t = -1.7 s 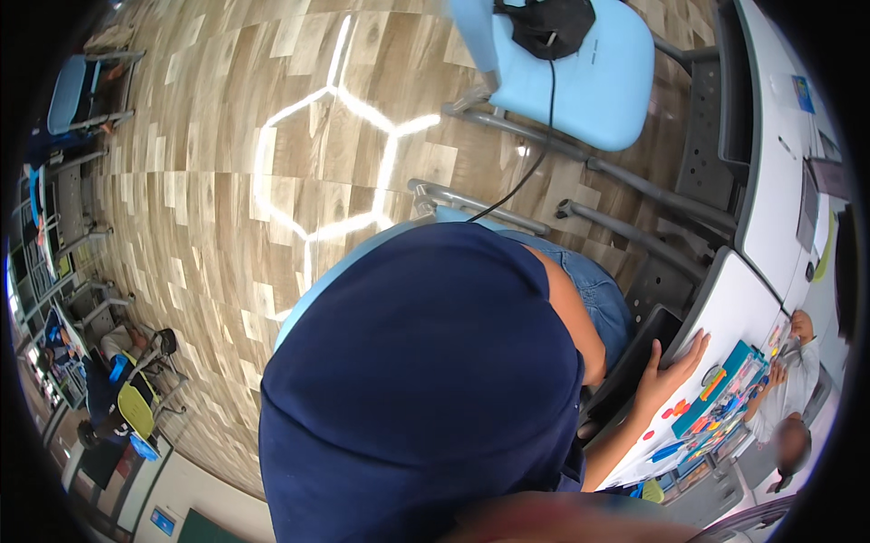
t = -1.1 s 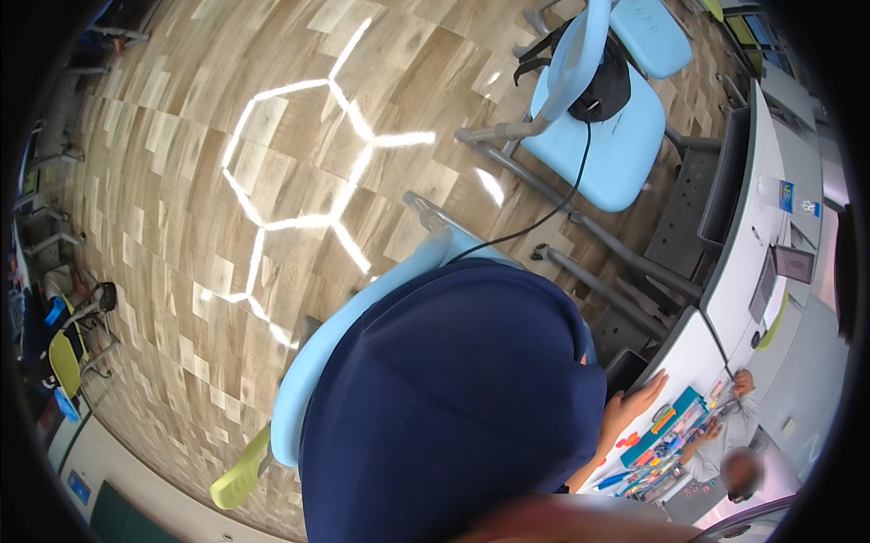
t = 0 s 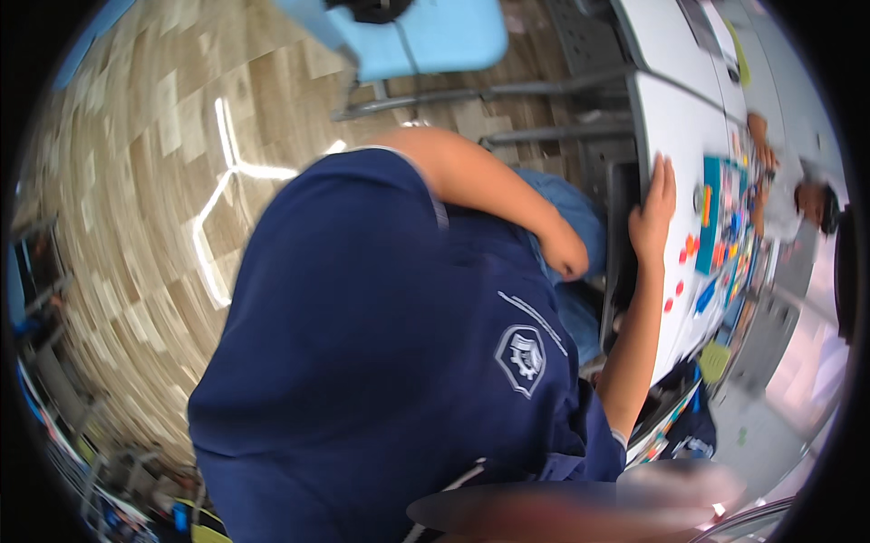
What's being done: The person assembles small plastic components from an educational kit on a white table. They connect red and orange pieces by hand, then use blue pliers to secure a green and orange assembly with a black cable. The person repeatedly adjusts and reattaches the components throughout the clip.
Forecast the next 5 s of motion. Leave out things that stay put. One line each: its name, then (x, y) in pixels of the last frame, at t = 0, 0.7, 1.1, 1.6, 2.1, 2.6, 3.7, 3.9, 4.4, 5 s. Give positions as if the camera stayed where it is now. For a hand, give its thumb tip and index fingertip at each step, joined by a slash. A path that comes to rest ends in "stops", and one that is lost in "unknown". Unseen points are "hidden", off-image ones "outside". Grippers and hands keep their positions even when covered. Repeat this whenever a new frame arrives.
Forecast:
left hand: (562, 278)/(562, 277) (474, 54)/(479, 35) (484, 62)/(495, 43) (478, 72)/(464, 63) (452, 71)/(442, 66) (441, 66)/(433, 63) (461, 88)/(449, 81) (468, 94)/(455, 87) (449, 41)/(460, 19) (452, 34)/(456, 23)
right hand: (651, 211)/(661, 155) (645, 210)/(657, 156) (644, 219)/(655, 164) (635, 212)/(646, 164) (625, 197)/(643, 159) (629, 201)/(643, 157) (644, 210)/(647, 164) (649, 211)/(654, 167) (654, 211)/(666, 173) (646, 219)/(658, 173)

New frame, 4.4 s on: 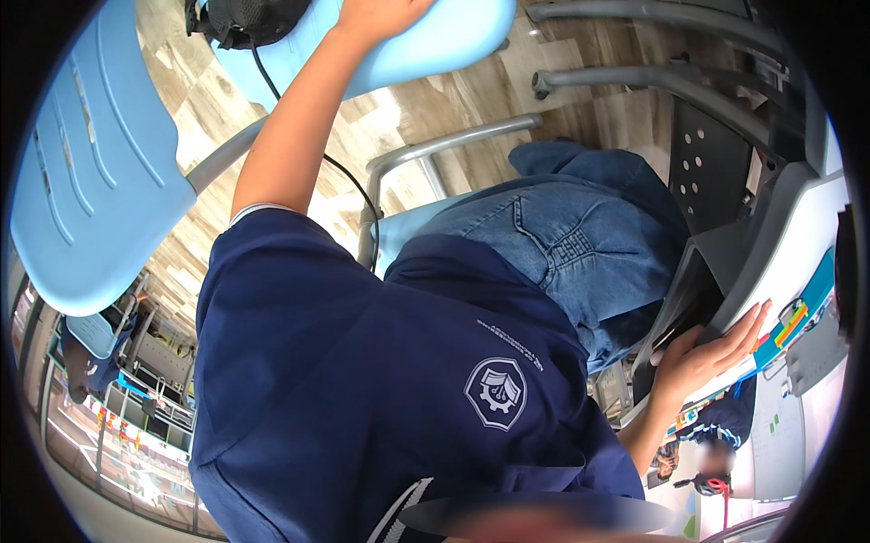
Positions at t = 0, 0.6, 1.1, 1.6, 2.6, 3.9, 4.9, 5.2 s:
left hand: outside outside (468, 5)/outside (454, 31)/outside outside (760, 342)/(779, 345) (601, 402)/(607, 398) (597, 384)/(599, 380)
right hand: (721, 327)/(761, 300) (711, 319)/(752, 287) (719, 299)/(759, 271) (739, 285)/(767, 257) (741, 295)/(777, 261) (702, 287)/(740, 270) (708, 410)/(714, 409) (703, 377)/(717, 372)

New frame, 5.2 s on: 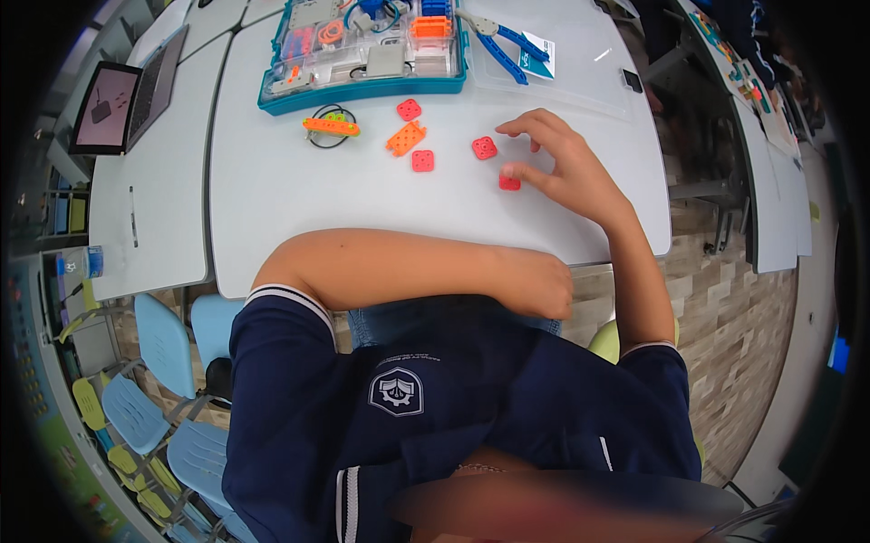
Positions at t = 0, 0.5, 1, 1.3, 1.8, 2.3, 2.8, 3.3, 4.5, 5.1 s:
red square plate: (510, 181) (488, 149) (488, 141) (493, 148) (496, 142) (501, 142) (489, 125) (495, 122) (464, 135) (455, 145)
red square plate: (484, 148) (483, 145) (488, 133) (492, 142) (494, 123) (499, 120) (491, 111) (498, 109) (454, 133) (455, 141)
red square plate: (423, 160) (423, 160) (423, 160) (422, 161) (427, 156) (431, 150) (435, 148) (441, 146) (443, 124) (453, 139)
left hand: (545, 311)/(544, 305) (540, 306)/(539, 303) (447, 149)/(448, 126) (427, 175)/(424, 137) (427, 167)/(423, 149) (434, 166)/(436, 134) (438, 155)/(440, 140) (444, 154)/(445, 142) (438, 133)/(442, 117) (440, 146)/(445, 130)
right hand: (511, 171)/(512, 139) (496, 154)/(497, 132) (497, 150)/(490, 132) (503, 161)/(492, 142) (503, 129)/(494, 116) (505, 142)/(498, 120) (493, 131)/(485, 95) (499, 128)/(503, 94) (472, 141)/(463, 118) (461, 149)/(453, 130)

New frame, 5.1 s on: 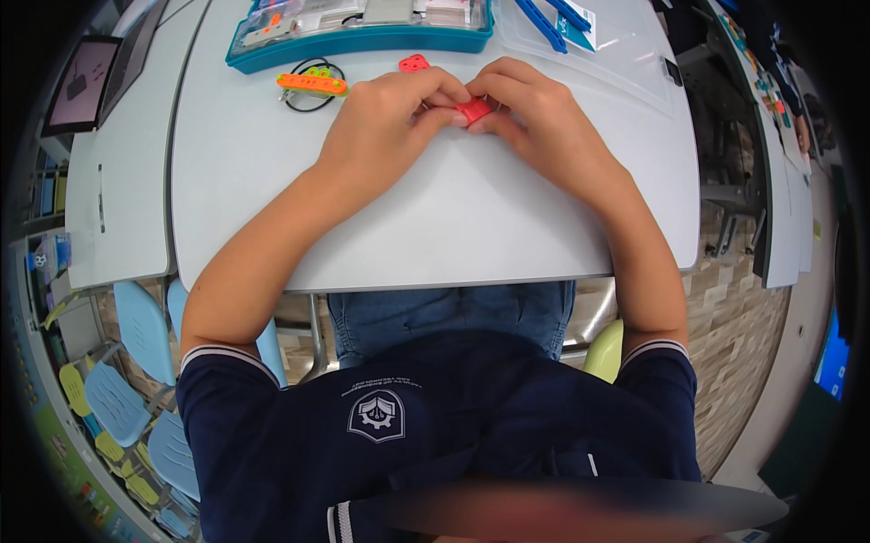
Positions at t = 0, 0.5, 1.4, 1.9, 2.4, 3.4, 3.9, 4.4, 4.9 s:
red square plate: (474, 114) (472, 120) (496, 99) (518, 104) (511, 111) (605, 106) (601, 56) (611, 41) (621, 34)
red square plate: (473, 110) (463, 111) (486, 90) (511, 83) (501, 107) (599, 105) (597, 54) (607, 40) (617, 34)
red square plate: (470, 107) (471, 113) (495, 92) (519, 99) (509, 104) (604, 102) (600, 52) (609, 38) (618, 30)
red square plate: (413, 64) (425, 63) hidden hidden (458, 89) hidden hidden hidden hidden
left hand: (453, 114)/(460, 95) (415, 72)/(413, 63) (437, 77)/(431, 73) (478, 118)/(482, 108) (465, 114)/(471, 83) (196, 253)/(141, 232) (201, 291)/(193, 286) (258, 290)/(253, 285) (256, 305)/(255, 301)
right hand: (478, 121)/(471, 96) (474, 129)/(477, 105) (492, 108)/(502, 90) (518, 111)/(531, 94) (513, 121)/(515, 105) (611, 109)/(587, 91) (614, 62)/(595, 49) (628, 47)/(605, 37) (642, 47)/(619, 37)

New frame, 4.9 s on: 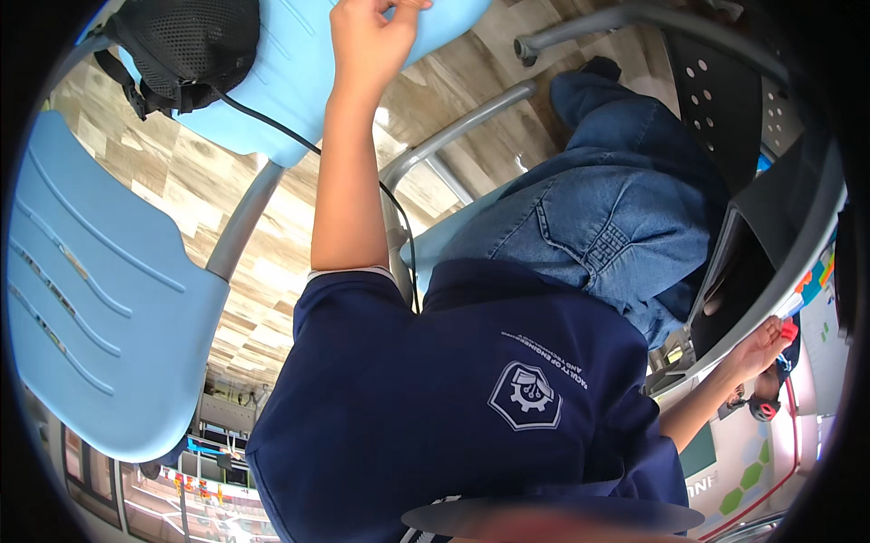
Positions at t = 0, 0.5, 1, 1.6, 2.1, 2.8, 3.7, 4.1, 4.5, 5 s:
red square plate: (788, 331) (780, 336) (771, 341) (765, 284) (779, 289) (779, 285) (782, 283) (781, 277) stops
red square plate: (788, 329) (780, 333) (771, 338) (768, 282) (781, 287) (782, 284) (783, 282) (783, 276) stops
red square plate: (790, 330) (781, 335) (772, 340) (768, 284) (780, 289) (783, 284) (784, 281) (783, 276) stops
red square plate: hidden hidden outside hidden (802, 301) (786, 282) (786, 281) (785, 275) stops
right hand: (785, 346)/(787, 326) (783, 359)/(784, 337) (768, 352)/(772, 331) (759, 289)/(768, 286) (773, 291)/(783, 288) (775, 283)/(788, 282) (777, 290)/(790, 288) (775, 290)/(788, 284) (775, 281)/(784, 271) (773, 286)/(782, 276)

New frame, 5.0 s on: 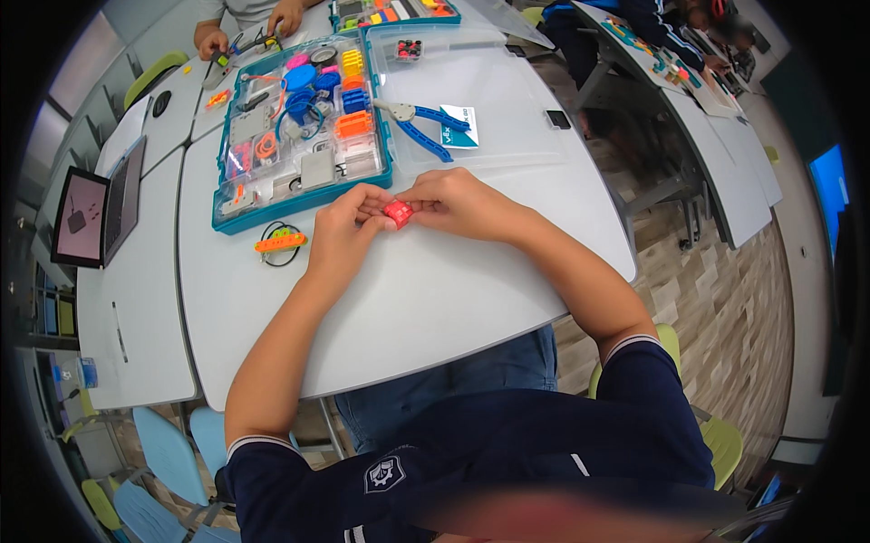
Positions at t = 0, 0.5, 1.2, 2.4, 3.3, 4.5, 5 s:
red square plate: (398, 213) (409, 223) (454, 114) (378, 18) (376, 22) hidden hidden
red square plate: (397, 212) (407, 220) (453, 111) (377, 17) (376, 22) hidden hidden
red square plate: (397, 209) (407, 218) (453, 110) (377, 16) (375, 21) hidden hidden
red square plate: (396, 208) (404, 217) (450, 108) (376, 15) (374, 21) hidden hidden
left hand: (390, 223)/(387, 200) (396, 228)/(393, 191) (509, 295)/(519, 281) (536, 285)/(531, 285) (540, 285)/(537, 283) (524, 281)/(531, 274) (523, 282)/(529, 275)
right hand: (420, 221)/(404, 209) (428, 229)/(417, 212) (470, 125)/(459, 104) (380, 24)/(382, 17) (380, 21)/(377, 22) (607, 385)/(544, 357) (529, 153)/(450, 126)

